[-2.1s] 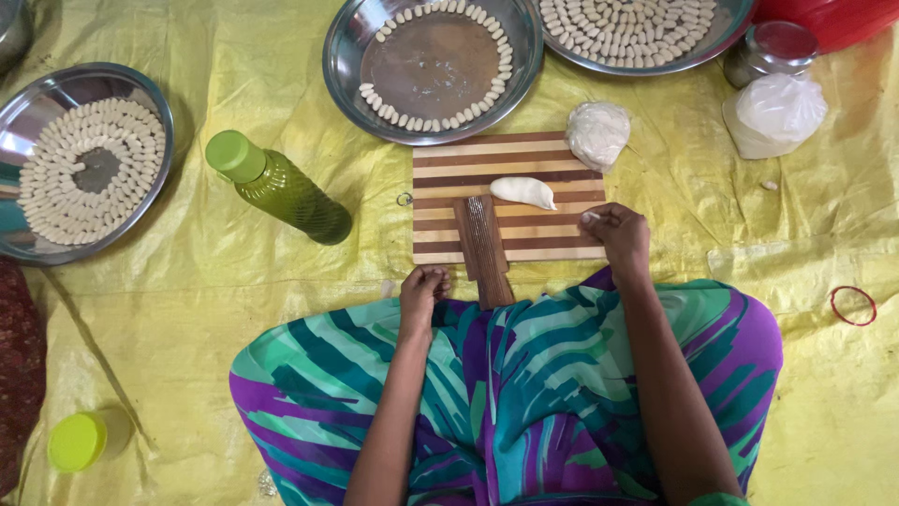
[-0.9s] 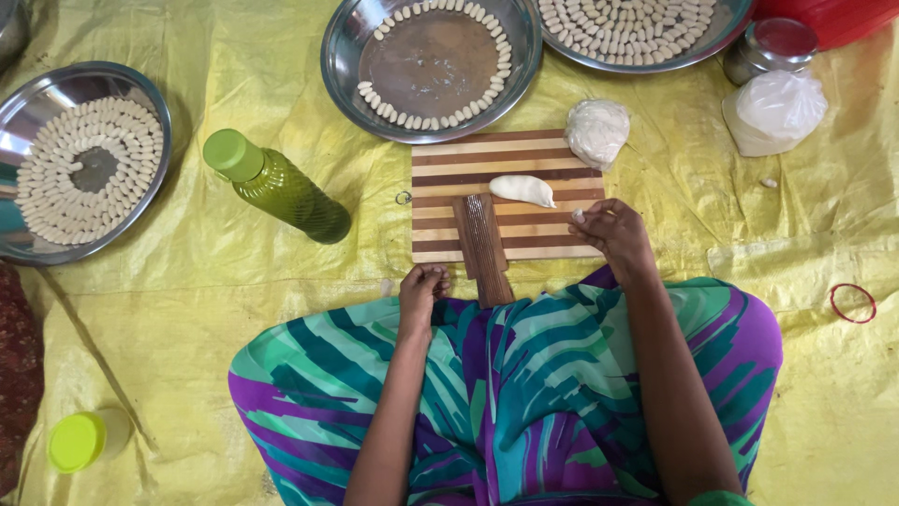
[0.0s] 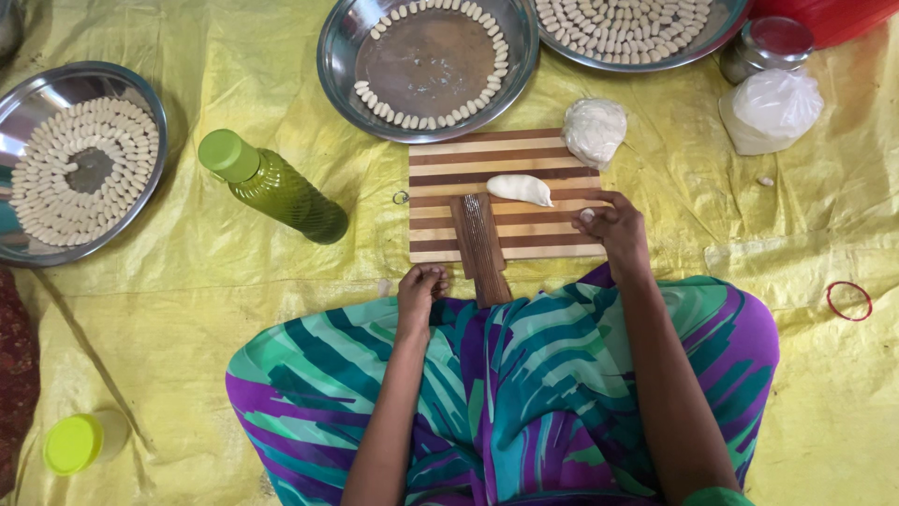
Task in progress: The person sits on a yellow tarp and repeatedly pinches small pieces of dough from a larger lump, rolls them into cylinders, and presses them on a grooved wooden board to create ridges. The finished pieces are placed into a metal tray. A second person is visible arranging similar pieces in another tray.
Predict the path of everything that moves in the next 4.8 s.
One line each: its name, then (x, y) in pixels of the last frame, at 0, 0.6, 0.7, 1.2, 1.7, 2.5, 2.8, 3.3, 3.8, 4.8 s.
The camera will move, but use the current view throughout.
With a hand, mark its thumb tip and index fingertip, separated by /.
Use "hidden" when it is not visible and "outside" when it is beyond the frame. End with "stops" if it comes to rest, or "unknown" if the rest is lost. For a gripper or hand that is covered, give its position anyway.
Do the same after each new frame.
grooved wooden paddle: (479, 249) (479, 249) (479, 249) (479, 249) (479, 249) (482, 251) (490, 265) stops
small dough piece: (587, 215) (596, 211) (596, 212) (593, 212) (589, 210) (563, 229) (504, 250) (480, 252) (483, 224) (432, 117)
left hand: (435, 268)/(441, 271) (436, 268)/(442, 270) (436, 268)/(441, 270) (436, 268)/(441, 271) (436, 270)/(441, 272) (490, 290)/(487, 289) (500, 301)/(503, 306) (494, 303)/(496, 306) (492, 299)/(494, 304) (450, 258)/(451, 272)
right hand: (588, 215)/(589, 200) (590, 208)/(591, 205) (591, 208)/(587, 203) (586, 212)/(592, 205) (590, 211)/(586, 208) (561, 235)/(563, 227) (503, 254)/(505, 244) (476, 260)/(483, 246) (491, 215)/(500, 204) (446, 116)/(443, 111)

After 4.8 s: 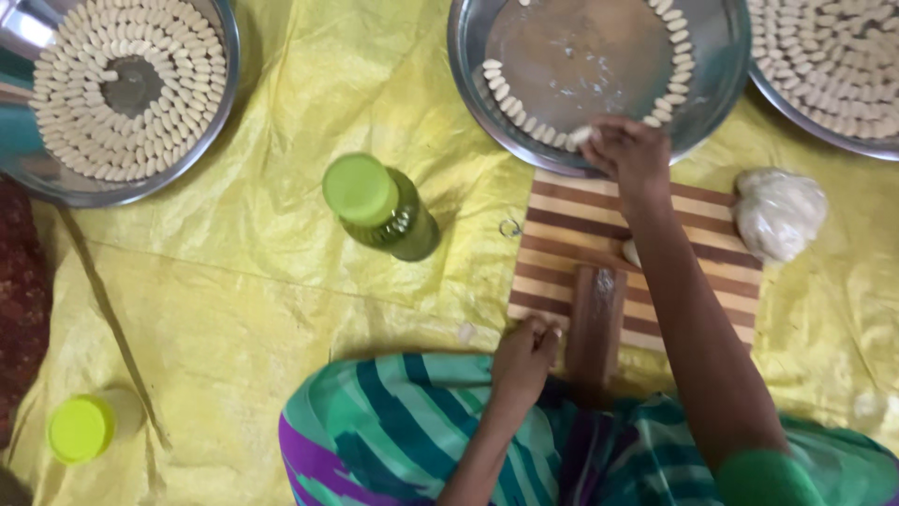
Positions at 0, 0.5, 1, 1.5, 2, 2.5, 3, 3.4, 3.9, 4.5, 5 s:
elongated dough lump: (632, 252) (632, 252) (632, 252) (632, 252) (670, 272) (674, 272) (680, 268) (679, 268) (685, 279) stops
small dough piece: (580, 135) (498, 46) stops
left hand: (557, 329)/(551, 341) (550, 319)/(545, 333) (541, 318)/(539, 332) (537, 308)/(537, 322) (536, 318)/(535, 332) (533, 319)/(532, 333) (539, 317)/(537, 331) (541, 315)/(539, 328) (532, 317)/(531, 329) (529, 319)/(527, 333) (525, 320)/(525, 333)
right hand: (598, 136)/(594, 127) (511, 54)/(509, 42) (524, 45)/(511, 29) (720, 290)/(726, 278) (702, 294)/(704, 282) (712, 307)/(721, 291) (707, 298)/(712, 292) (703, 292)/(711, 292) (705, 305)/(710, 304) (759, 325)/(756, 310) (747, 321)/(744, 326)

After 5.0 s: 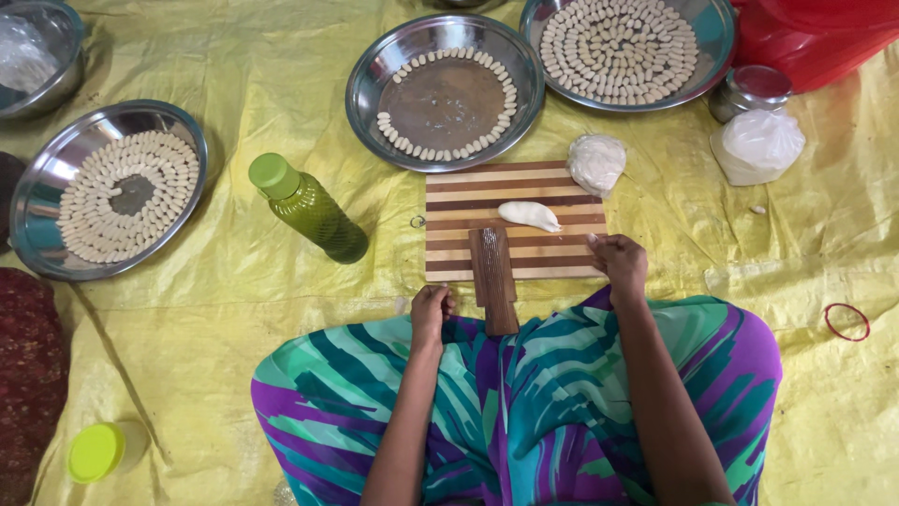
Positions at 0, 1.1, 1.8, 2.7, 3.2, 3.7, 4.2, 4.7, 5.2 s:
small dough piece: (593, 239) (591, 240) (571, 243) (558, 251) (566, 248) (574, 244) (582, 240) stops
left hand: (443, 284)/(446, 294) (443, 281)/(446, 294) (444, 280)/(445, 293) (459, 280)/(471, 290) unknown
right hand: (593, 239)/(596, 246) (594, 244)/(595, 237) (572, 243)/(574, 234) (563, 252)/(560, 248) (562, 262)/(551, 249) (561, 261)/(557, 253) (582, 239)/(579, 232) (574, 240)/(578, 235) (576, 232)/(576, 241)

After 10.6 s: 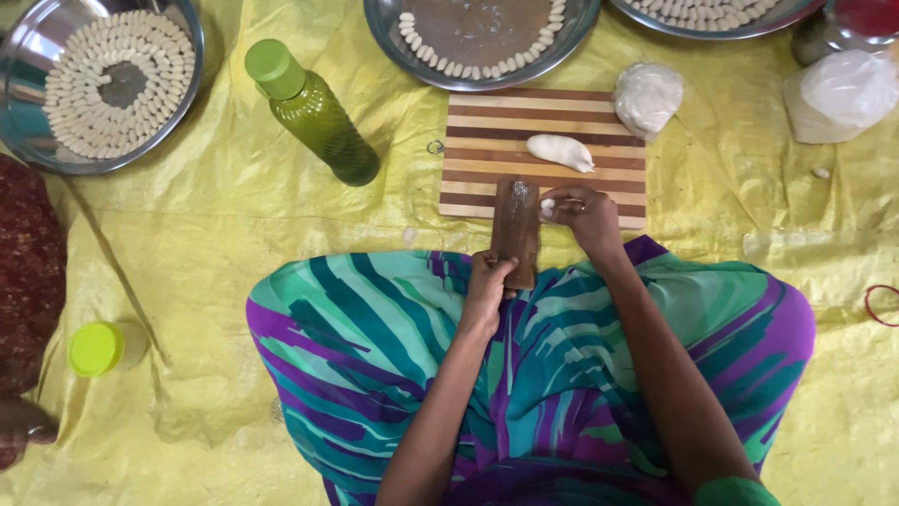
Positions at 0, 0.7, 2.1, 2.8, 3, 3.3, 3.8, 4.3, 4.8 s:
small dough piece: (548, 207) (504, 208) (514, 156) (433, 8) (414, 2) (407, 17) outside stops
left hand: (512, 259)/(502, 256) (511, 254)/(507, 254) (507, 260)/(480, 247) (437, 151)/(444, 150) (436, 145)/(444, 146) (436, 147)/(444, 149) (433, 144)/(441, 146) (455, 183)/(453, 177) (527, 275)/(532, 283)
right hand: (549, 213)/(550, 200) (505, 225)/(516, 209) (534, 174)/(532, 167) (458, 29)/(457, 28) (436, 19)/(434, 16) (426, 32)/(428, 28) (441, 18)/(443, 10) (615, 170)/(616, 164) (580, 163)/(590, 144)

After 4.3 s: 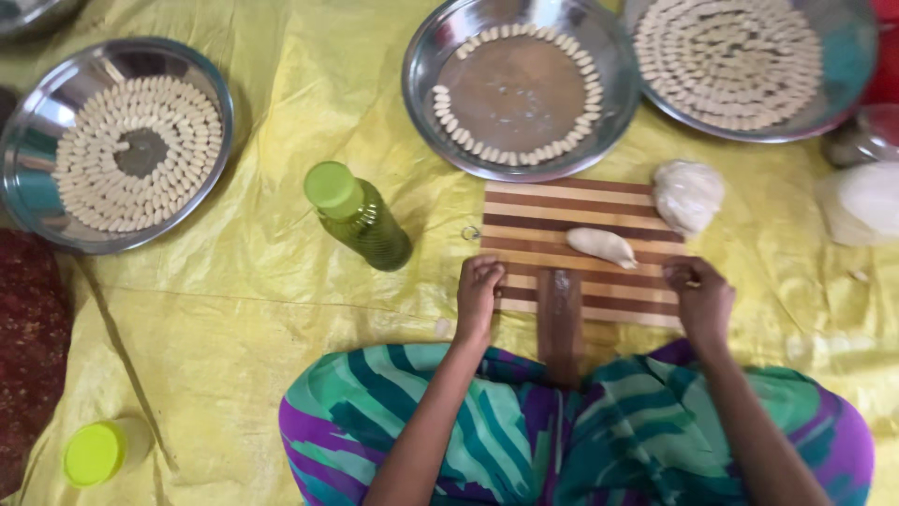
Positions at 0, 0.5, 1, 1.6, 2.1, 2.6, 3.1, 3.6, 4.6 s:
grooved wooden paddle: (559, 326) (570, 318) (555, 287) (553, 281) stops
left hand: (497, 270)/(494, 262) (570, 368)/(573, 375) (542, 330)/(535, 331) (538, 327)/(533, 325) stops
right hand: (668, 272)/(669, 264) (631, 262)/(644, 245) (641, 260)/(638, 245) (637, 262)/(643, 253) (630, 276)/(636, 271) (636, 277)/(638, 272) (639, 279)/(649, 270) (647, 281)/(650, 273) (711, 273)/(714, 268)

